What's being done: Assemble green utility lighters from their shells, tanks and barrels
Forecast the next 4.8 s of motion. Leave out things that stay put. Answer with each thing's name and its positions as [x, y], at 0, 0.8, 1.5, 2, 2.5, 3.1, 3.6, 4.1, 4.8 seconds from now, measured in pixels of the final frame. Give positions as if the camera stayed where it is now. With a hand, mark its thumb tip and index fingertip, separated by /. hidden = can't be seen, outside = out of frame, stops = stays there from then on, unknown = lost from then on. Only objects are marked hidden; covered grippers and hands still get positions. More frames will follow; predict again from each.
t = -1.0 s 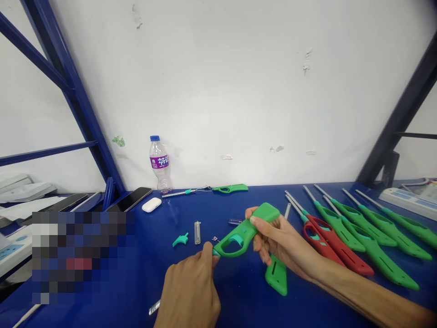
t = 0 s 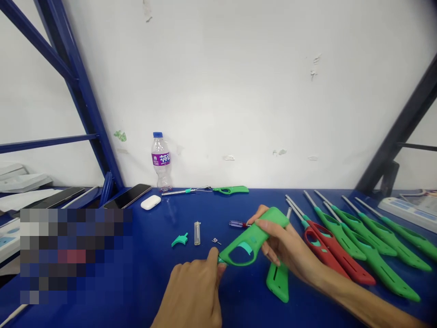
green utility lighter: [238, 253] [240, 252] [226, 262] [220, 297] [223, 299] [226, 294] [203, 282] [191, 279] [183, 290]
right hand: [257, 218]/[251, 225] [260, 223]/[249, 226] [244, 266]/[239, 250] [240, 308]/[224, 265] [238, 308]/[226, 266] [242, 301]/[228, 263] [236, 291]/[229, 262] [247, 247]/[235, 242] [238, 234]/[235, 220]

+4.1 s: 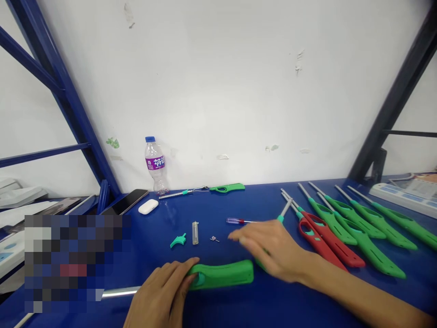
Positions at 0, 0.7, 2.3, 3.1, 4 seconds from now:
green utility lighter: [190, 278] [183, 289] hidden [182, 284] [181, 284]
small screwdriver with purple and red handle: [242, 221] [239, 226] [230, 218] stops
left hand: [191, 277]/[199, 260] [201, 287]/[206, 256] unknown
right hand: [241, 242]/[230, 239] [235, 231]/[231, 218] [235, 205]/[232, 203] stops

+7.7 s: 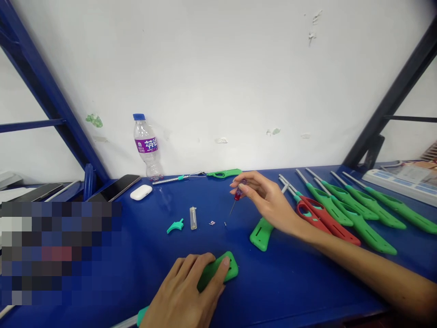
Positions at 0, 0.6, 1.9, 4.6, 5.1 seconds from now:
green utility lighter: [181, 290] [180, 290] [172, 291] [173, 285] [173, 285]
small screwdriver with purple and red handle: [236, 200] [239, 196] hidden [227, 209] [227, 209]
tiny metal screw: [225, 223] [225, 223] [225, 223] [229, 250] [228, 245]
left hand: [212, 283]/[228, 261] [210, 280]/[225, 259] [208, 280]/[214, 255] unknown
right hand: [241, 186]/[235, 183] [245, 182]/[240, 178] [230, 278]/[221, 249] [233, 256]/[234, 250] [232, 242]/[235, 246]

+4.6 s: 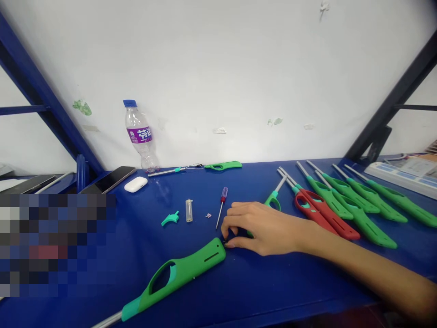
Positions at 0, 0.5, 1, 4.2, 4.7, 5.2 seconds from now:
small screwdriver with purple and red handle: [223, 202] [223, 202] [223, 202] [227, 215] [225, 221] [219, 232]
tiny metal screw: [225, 242] [224, 238] [223, 234] [217, 252] [213, 255] [209, 255]
right hand: [228, 249]/[229, 243] [227, 235]/[231, 239] [227, 233]/[228, 237] [228, 206]/[224, 182] [227, 217]/[223, 191] [230, 223]/[211, 207]

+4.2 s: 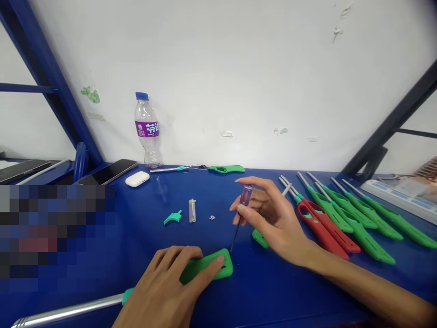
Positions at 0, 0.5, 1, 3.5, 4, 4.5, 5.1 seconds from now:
small screwdriver with purple and red handle: [240, 217] [241, 222] [237, 233] [249, 237] [243, 233] [247, 228] [244, 243]
right hand: [241, 208]/[238, 183] [240, 219]/[240, 192] [245, 225]/[230, 206] [244, 232]/[232, 211] [249, 223]/[229, 196] [243, 229]/[228, 202] [251, 232]/[232, 222]

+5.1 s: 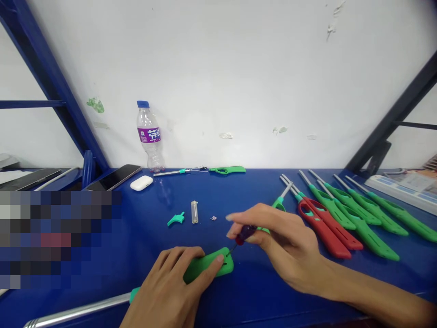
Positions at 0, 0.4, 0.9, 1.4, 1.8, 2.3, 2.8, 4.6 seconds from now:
green utility lighter: [173, 275] [173, 275] [173, 274] [174, 275] [178, 275] [179, 275] [195, 266] [248, 181]
small screwdriver with purple and red handle: [239, 241] [242, 250] [248, 237] [243, 240] [253, 191] [230, 205] [227, 209] [227, 209]
left hand: [188, 284]/[223, 259] [191, 284]/[223, 258] [188, 278]/[223, 256] [193, 278]/[222, 258] [201, 277]/[218, 247] [167, 281]/[190, 244] [174, 269]/[193, 247] unknown
right hand: [248, 231]/[229, 221] [243, 248]/[229, 245] [237, 243]/[234, 226] [250, 231]/[234, 234] [262, 175]/[257, 176] [237, 208]/[232, 205] [236, 308]/[196, 259] [253, 190]/[256, 183]

